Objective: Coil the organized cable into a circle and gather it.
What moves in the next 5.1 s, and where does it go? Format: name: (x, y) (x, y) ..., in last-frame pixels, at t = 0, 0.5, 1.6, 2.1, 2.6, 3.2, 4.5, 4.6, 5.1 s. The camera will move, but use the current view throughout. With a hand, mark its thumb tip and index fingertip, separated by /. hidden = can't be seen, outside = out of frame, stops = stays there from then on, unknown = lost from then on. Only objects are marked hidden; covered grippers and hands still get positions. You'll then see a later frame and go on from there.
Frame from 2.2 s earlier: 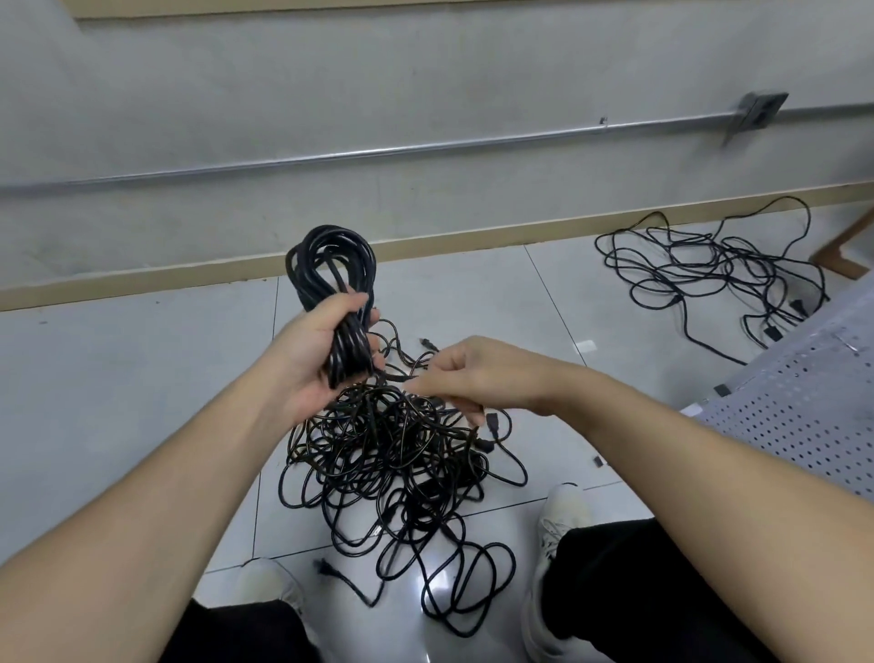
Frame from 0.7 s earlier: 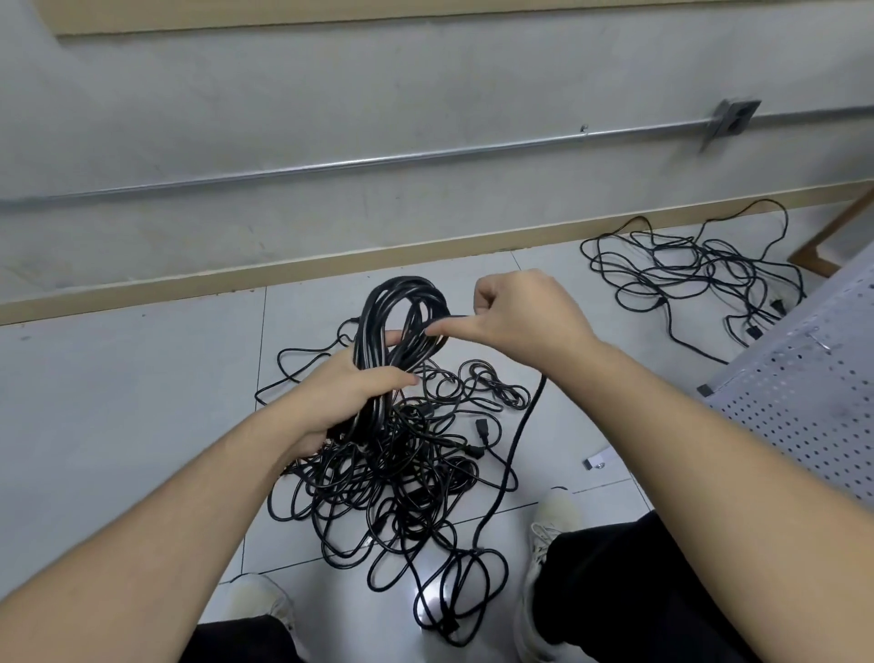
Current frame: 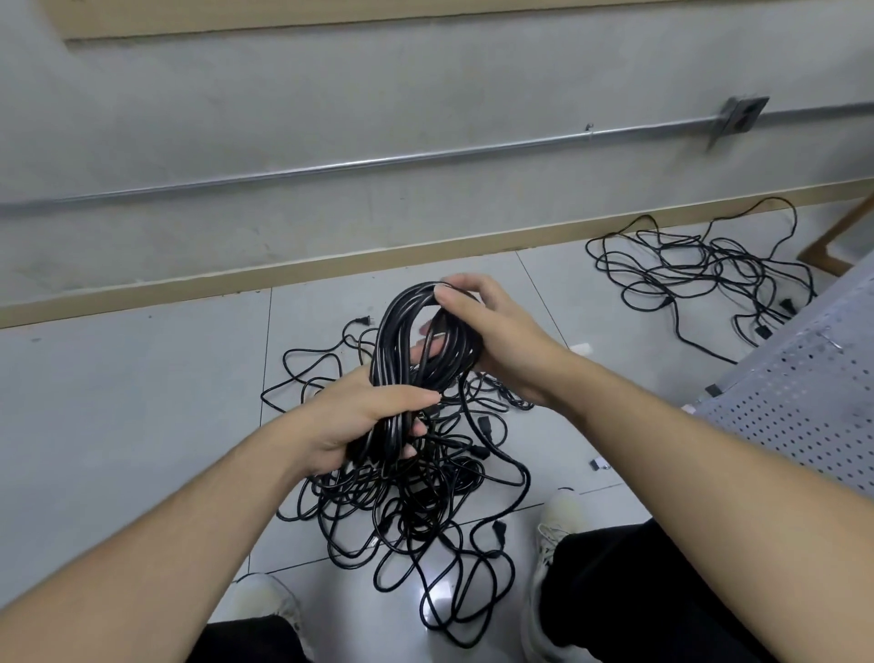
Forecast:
coiled black power cable: (412, 361) (421, 352) (352, 328) (397, 372) (441, 432) (421, 364) (364, 347) (373, 343) (435, 429)
left hand: (446, 403)/(449, 366) (444, 384)/(451, 369) (386, 356)/(379, 337) (442, 429)/(445, 375) (413, 478)/(407, 457) (421, 421)/(424, 384) (394, 380)/(379, 338) (399, 378)/(381, 335) (430, 465)/(423, 410)
right hand: (436, 291)/(440, 286) (435, 274)/(442, 263) (400, 393)/(420, 396) (412, 373)/(455, 359) (423, 395)/(446, 369) (452, 363)/(440, 369) (439, 382)/(439, 385) (444, 383)/(443, 386) (403, 400)/(401, 390)

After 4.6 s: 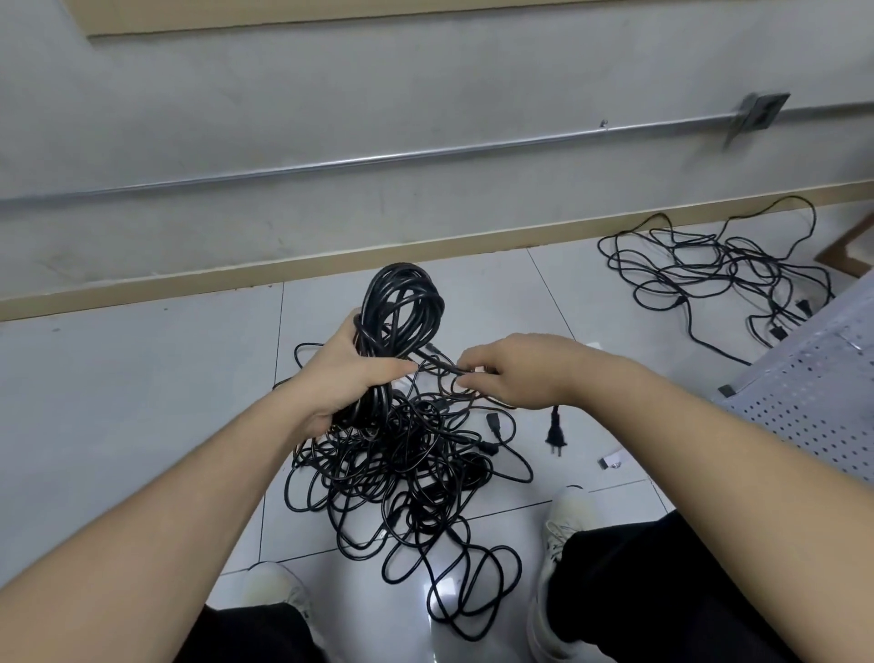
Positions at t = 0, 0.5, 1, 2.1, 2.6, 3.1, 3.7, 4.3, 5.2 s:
coiled black power cable: (388, 336) (447, 422) (479, 398) (419, 397) (479, 416) (427, 357) (422, 354) (436, 364) (440, 372)
left hand: (412, 371)/(395, 328) (442, 458)/(436, 404) (474, 398)/(461, 396) (392, 355)/(392, 381) (473, 378)/(427, 424) (408, 319)/(416, 348) (408, 308)/(417, 314) (420, 323)/(444, 330) (434, 333)/(451, 334)
right hand: (457, 377)/(456, 379) (418, 392)/(416, 382) (455, 358)/(460, 368) (418, 391)/(423, 387) (458, 374)/(456, 362) (491, 285)/(482, 343) (433, 334)/(436, 313) (449, 314)/(439, 310) (452, 330)/(458, 306)

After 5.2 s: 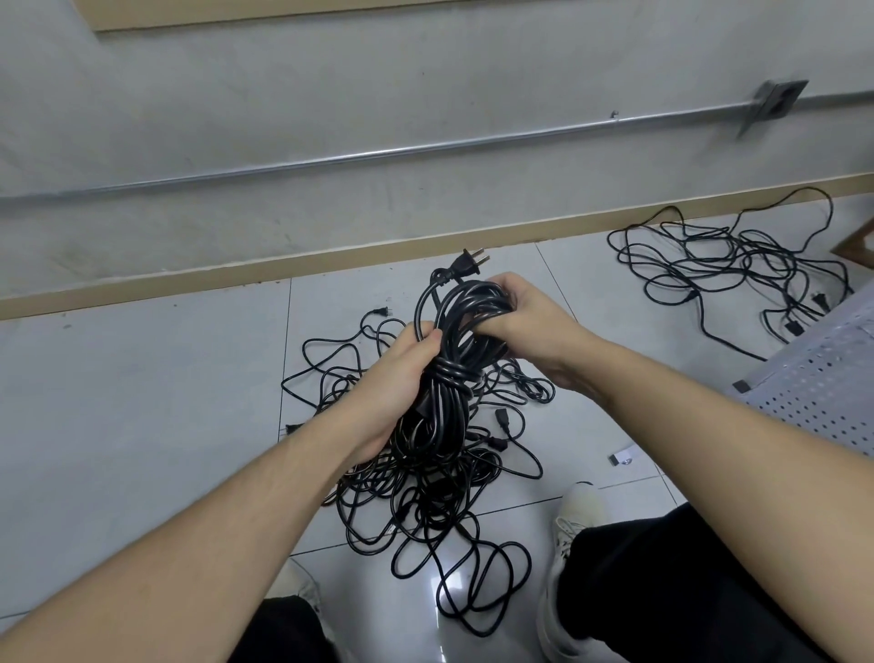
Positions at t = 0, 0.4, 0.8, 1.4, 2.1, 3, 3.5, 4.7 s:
coiled black power cable: (451, 366) (460, 372) (460, 377) (467, 395) (463, 392) (466, 393) (445, 385) (425, 382)
left hand: (445, 327)/(461, 328) (441, 335)/(465, 340) (433, 332)/(459, 337) (437, 337)/(457, 326) (435, 389)/(472, 367) (481, 342)/(481, 353) (447, 327)/(441, 328) (425, 321)/(401, 301)
right hand: (463, 324)/(469, 300) (458, 329)/(448, 311) (462, 332)/(444, 310) (464, 364)/(449, 354) (416, 311)/(428, 328) (439, 297)/(470, 319) (435, 291)/(445, 313) (435, 362)/(449, 341)

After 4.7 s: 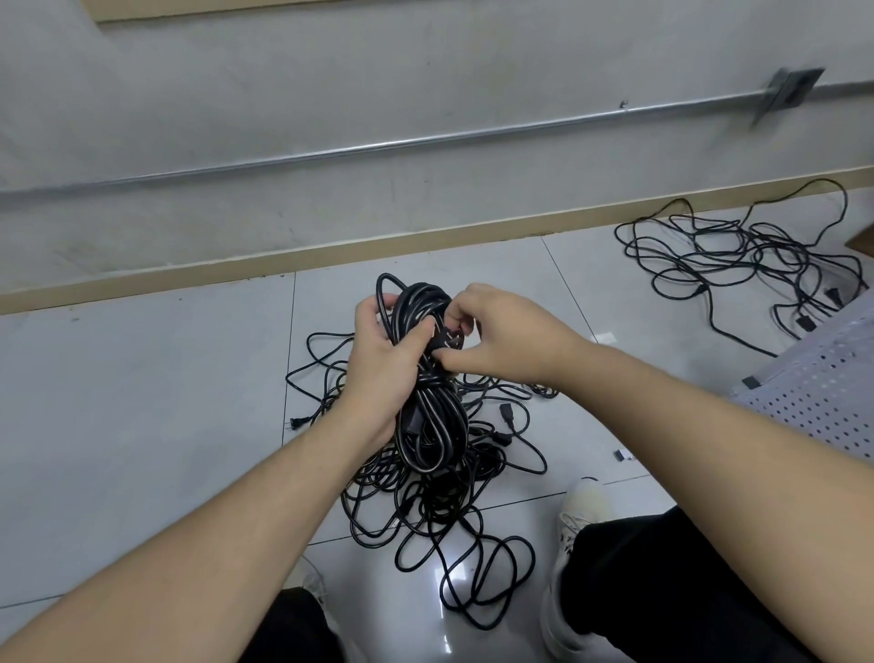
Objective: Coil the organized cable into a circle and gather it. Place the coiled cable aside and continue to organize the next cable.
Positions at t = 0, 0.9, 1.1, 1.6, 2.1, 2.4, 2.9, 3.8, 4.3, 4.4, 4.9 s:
coiled black power cable: (429, 377) (424, 362) (426, 369) (474, 376) (520, 369) (600, 398) (633, 462) (613, 504) (592, 483) stops
left hand: (428, 315)/(404, 294) (416, 311)/(385, 285) (419, 320)/(413, 323) (480, 324)/(482, 332) (525, 315)/(518, 329) (607, 349)/(600, 367) (634, 422)/(633, 442) (534, 430)/(536, 438) (481, 424)/(490, 422) (478, 423)/(488, 423) (460, 445)/(468, 416)
right hand: (439, 356)/(453, 335) (450, 343)/(483, 351) (452, 354)/(485, 352) (517, 359)/(503, 358) (561, 357)/(552, 350) (630, 405)/(618, 398) (635, 484)/(645, 469) (601, 463)/(596, 440) (517, 470)/(509, 446) (510, 480)/(503, 449) (489, 423)/(505, 435)

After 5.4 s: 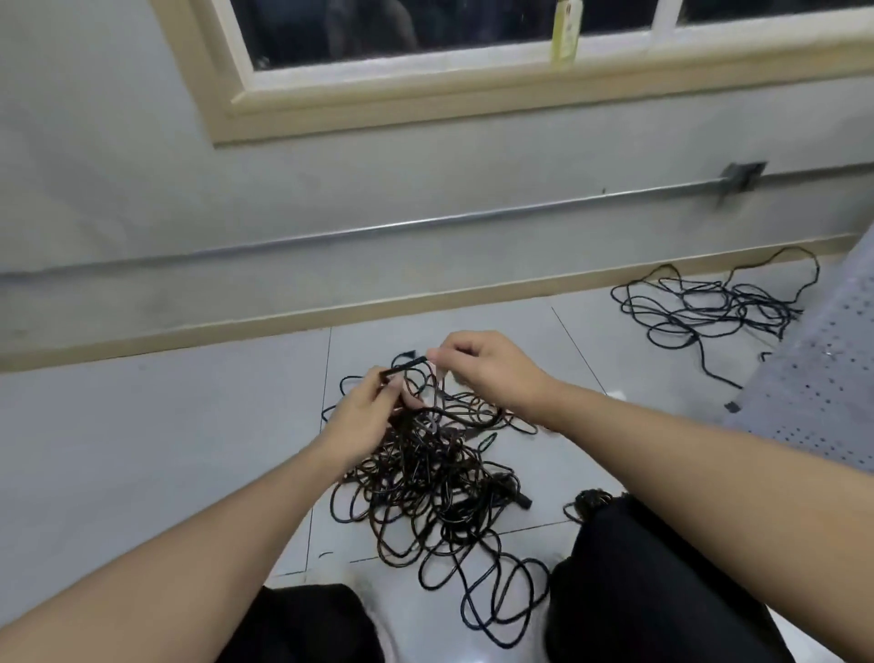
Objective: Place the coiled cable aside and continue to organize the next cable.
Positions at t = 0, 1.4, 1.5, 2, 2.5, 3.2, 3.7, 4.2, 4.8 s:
long black power cable: (407, 365) (278, 393) (297, 397) (302, 393) (295, 405) (311, 394) (320, 369) (310, 376) (321, 388)
left hand: (397, 373)/(411, 388) (268, 334)/(295, 348) (306, 359)/(309, 408) (294, 391)/(289, 389) (263, 395)/(260, 402) (281, 387)/(248, 411) (314, 370)/(300, 394) (303, 396)/(303, 380) (301, 389)/(288, 389)
right hand: (427, 352)/(441, 376) (283, 393)/(296, 409) (293, 387)/(305, 401) (334, 398)/(355, 415) (369, 423)/(385, 429) (371, 413)/(400, 424) (334, 374)/(343, 386) (345, 375)/(347, 388) (373, 419)/(409, 425)

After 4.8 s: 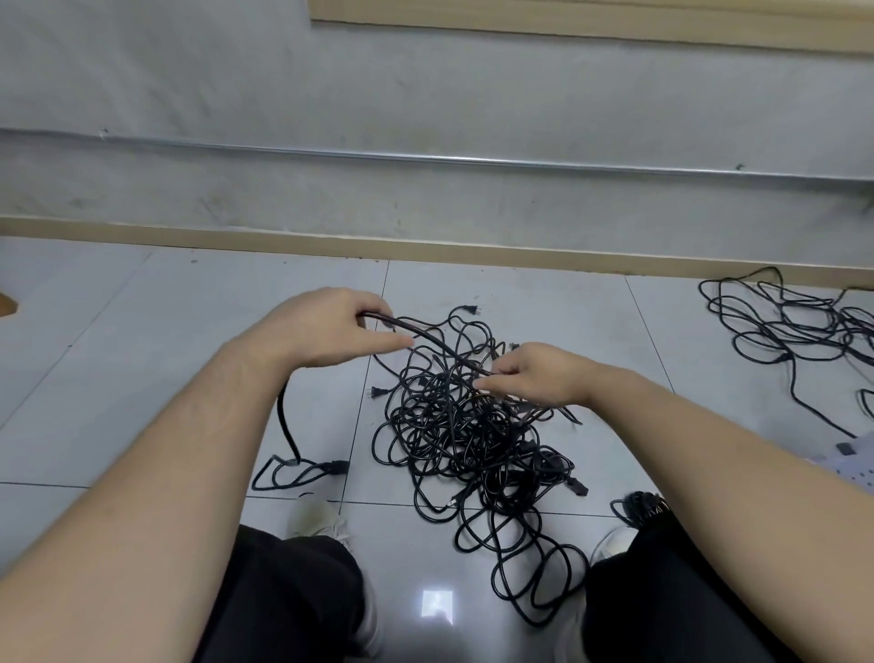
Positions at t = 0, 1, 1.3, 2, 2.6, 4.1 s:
long black power cable: (426, 336) (498, 338) (522, 283) (561, 346) (544, 306) (543, 285)
left hand: (413, 335)/(391, 330) (512, 351)/(497, 364) (483, 272)/(481, 311) (542, 334)/(572, 299) (532, 299)/(543, 316) (528, 285)/(556, 294)
right hand: (474, 383)/(511, 397) (491, 338)/(501, 364) (509, 399)/(519, 404) (541, 355)/(540, 356) (539, 360)/(554, 355) (542, 301)/(537, 298)

